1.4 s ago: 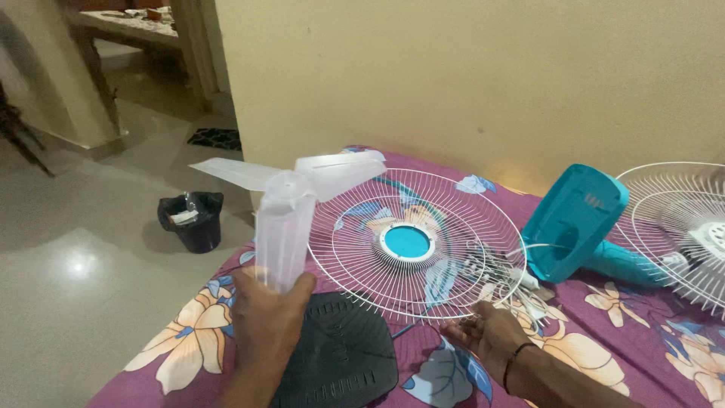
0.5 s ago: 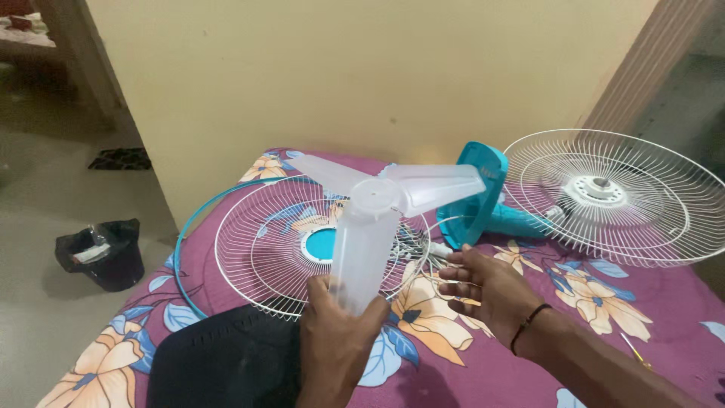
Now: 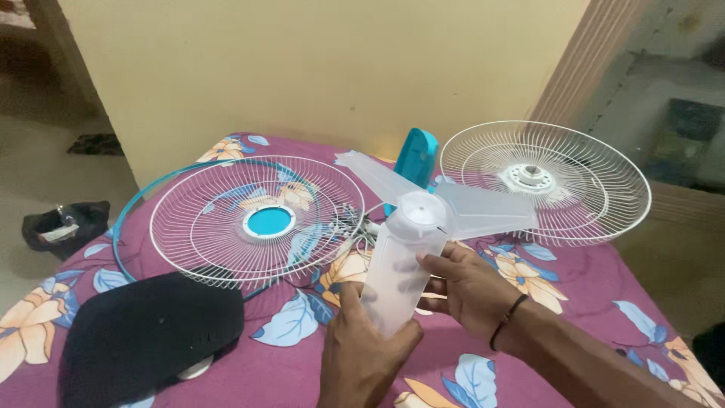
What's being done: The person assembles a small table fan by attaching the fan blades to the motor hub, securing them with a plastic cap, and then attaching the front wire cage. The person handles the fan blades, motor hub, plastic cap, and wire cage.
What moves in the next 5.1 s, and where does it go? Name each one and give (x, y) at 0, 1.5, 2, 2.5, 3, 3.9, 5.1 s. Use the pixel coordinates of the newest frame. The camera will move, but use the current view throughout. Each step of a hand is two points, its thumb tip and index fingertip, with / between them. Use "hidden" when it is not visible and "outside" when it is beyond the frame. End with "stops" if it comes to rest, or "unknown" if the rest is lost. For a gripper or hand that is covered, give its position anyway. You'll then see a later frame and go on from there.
translucent three-blade fan propeller: (419, 220) (541, 269) (538, 267) (533, 264) (527, 261) (498, 218) (675, 217)
left hand: (415, 320)/(370, 284) (531, 376)/(475, 325) (527, 372)/(473, 320) (518, 366)/(466, 321) (514, 357)/(464, 311) (488, 205)/(483, 213) (450, 198)/(433, 188)
right hand: (421, 251)/(408, 251) (527, 308)/(516, 304) (524, 308)/(515, 303) (516, 303)/(507, 302) (513, 299)/(504, 297) (556, 265)/(530, 276) (691, 234)/(677, 234)

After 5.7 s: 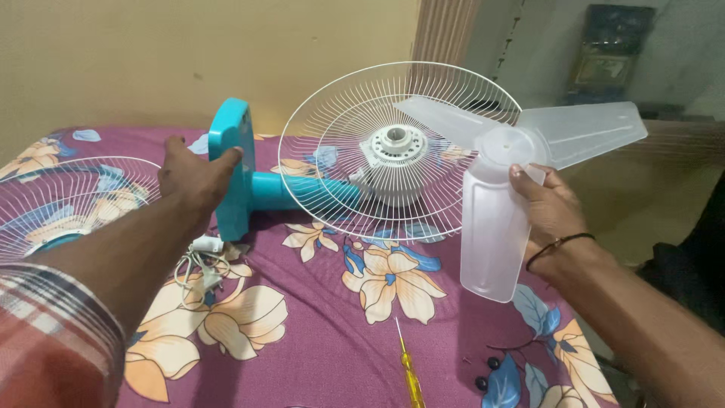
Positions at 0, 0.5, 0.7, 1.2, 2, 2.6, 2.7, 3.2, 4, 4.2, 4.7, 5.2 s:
translucent three-blade fan propeller: (506, 152) (517, 187) (513, 180) (508, 192) (487, 234) (530, 212) (531, 202) (514, 181) (487, 171) (479, 180) (423, 201) (405, 212)
teal fan body with rear wire cage: (365, 181) (375, 188) (371, 192) (338, 237) (316, 275) (329, 277) (329, 277) (352, 261) (360, 260) (362, 261) (358, 273) (364, 281)
left hand: (239, 156)/(179, 144) (262, 172)/(243, 175) (270, 190)/(245, 188) (225, 250)/(192, 252) (163, 310)/(136, 326) (271, 250)/(224, 200) (316, 235)/(285, 190) (380, 208)/(362, 198) (378, 212)/(364, 202) (379, 215)/(361, 203) (384, 234)/(366, 228) (367, 233)/(358, 232)
right hand: (512, 169)/(514, 165) (497, 213)/(520, 200) (495, 205)/(518, 191) (492, 222)/(521, 200) (495, 263)/(504, 253) (543, 242)/(544, 236) (544, 226)/(542, 222) (527, 203)/(521, 204) (503, 199)/(496, 198) (493, 203)/(486, 203) (450, 225)/(439, 219) (432, 235)/(427, 223)

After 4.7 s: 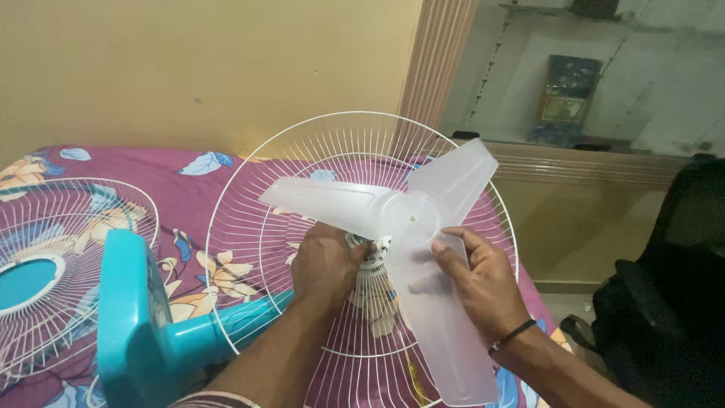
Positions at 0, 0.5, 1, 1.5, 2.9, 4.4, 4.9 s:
translucent three-blade fan propeller: (411, 221) (393, 229) (375, 224) (370, 222) (369, 224) stops
teal fan body with rear wire cage: (346, 286) (351, 293) (347, 292) (339, 293) (332, 296) stops
left hand: (373, 249)/(355, 242) (357, 247)/(347, 245) (360, 249)/(338, 244) (357, 243)/(341, 237) (352, 246)/(339, 239) (352, 235)/(343, 233) (353, 239)/(348, 233)
right hand: (435, 245)/(425, 238) (417, 253)/(414, 241) (399, 249)/(397, 237) (392, 242)/(390, 231) (392, 248)/(387, 244) (387, 249)/(388, 248) (388, 254)/(387, 252)

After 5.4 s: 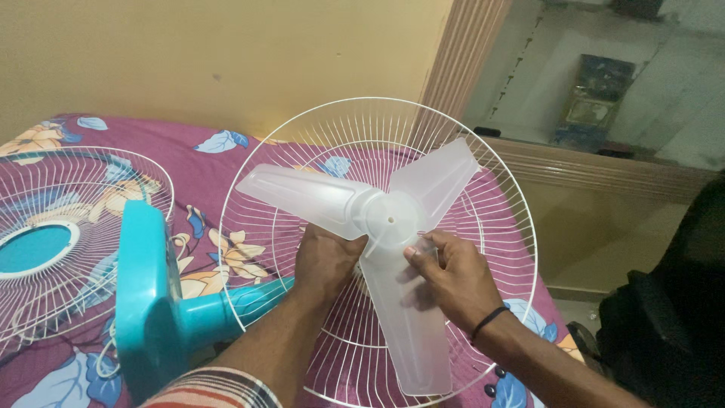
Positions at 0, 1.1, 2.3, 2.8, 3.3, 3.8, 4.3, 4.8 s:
translucent three-blade fan propeller: (390, 221) (389, 219) (388, 228) (393, 233) stops
left hand: (373, 227)/(362, 222) (371, 233)/(362, 231) (373, 230)/(342, 215) (374, 249)/(367, 233) (382, 250)/(379, 224) (382, 258)/(377, 241) (384, 257)/(382, 238) (380, 254)/(368, 238)

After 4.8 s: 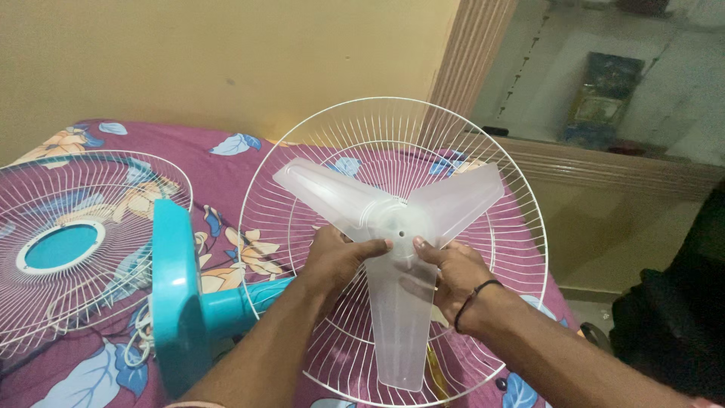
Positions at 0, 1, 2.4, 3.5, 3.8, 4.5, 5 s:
translucent three-blade fan propeller: (401, 233) (391, 220) (385, 211) (397, 192) (392, 193) (383, 213) (386, 212)
teal fan body with rear wire cage: (357, 289) (357, 289) (357, 289) (338, 256) (329, 257) (334, 273) (314, 266)
left hand: (389, 249)/(377, 234) (377, 235)/(364, 236) (373, 201)/(355, 195) (275, 267)/(230, 218) (265, 270)/(225, 224) (263, 286)/(220, 236) (325, 224)/(317, 191)
right hand: (415, 244)/(415, 246) (407, 224)/(408, 236) (401, 215)/(416, 226) (410, 195)/(419, 213) (411, 192)/(414, 208) (397, 219)/(408, 225) (392, 224)/(406, 244)

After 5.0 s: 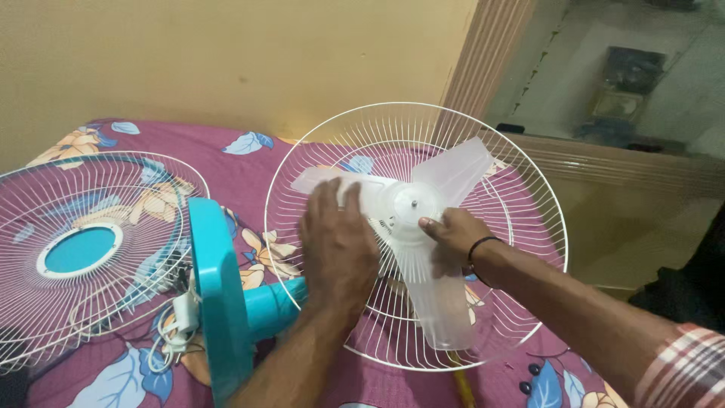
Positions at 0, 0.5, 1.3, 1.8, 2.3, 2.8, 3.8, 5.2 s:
translucent three-blade fan propeller: (412, 209) (423, 212) (413, 213) (413, 220) (416, 232) (433, 261) stops
teal fan body with rear wire cage: (377, 270) (377, 270) (387, 271) (384, 278) (381, 296) stops
left hand: (360, 221)/(352, 188) (419, 221)/(422, 194) (414, 213)/(414, 202) (412, 221)/(410, 221) (413, 257)/(400, 218) (228, 346)/(176, 284) outside outside
right hand: (423, 221)/(436, 241) (422, 232)/(443, 240) (550, 227)/(540, 244) (546, 257)/(538, 272) (512, 246)/(550, 198) (392, 324)/(407, 256) (253, 371)/(283, 307) outside

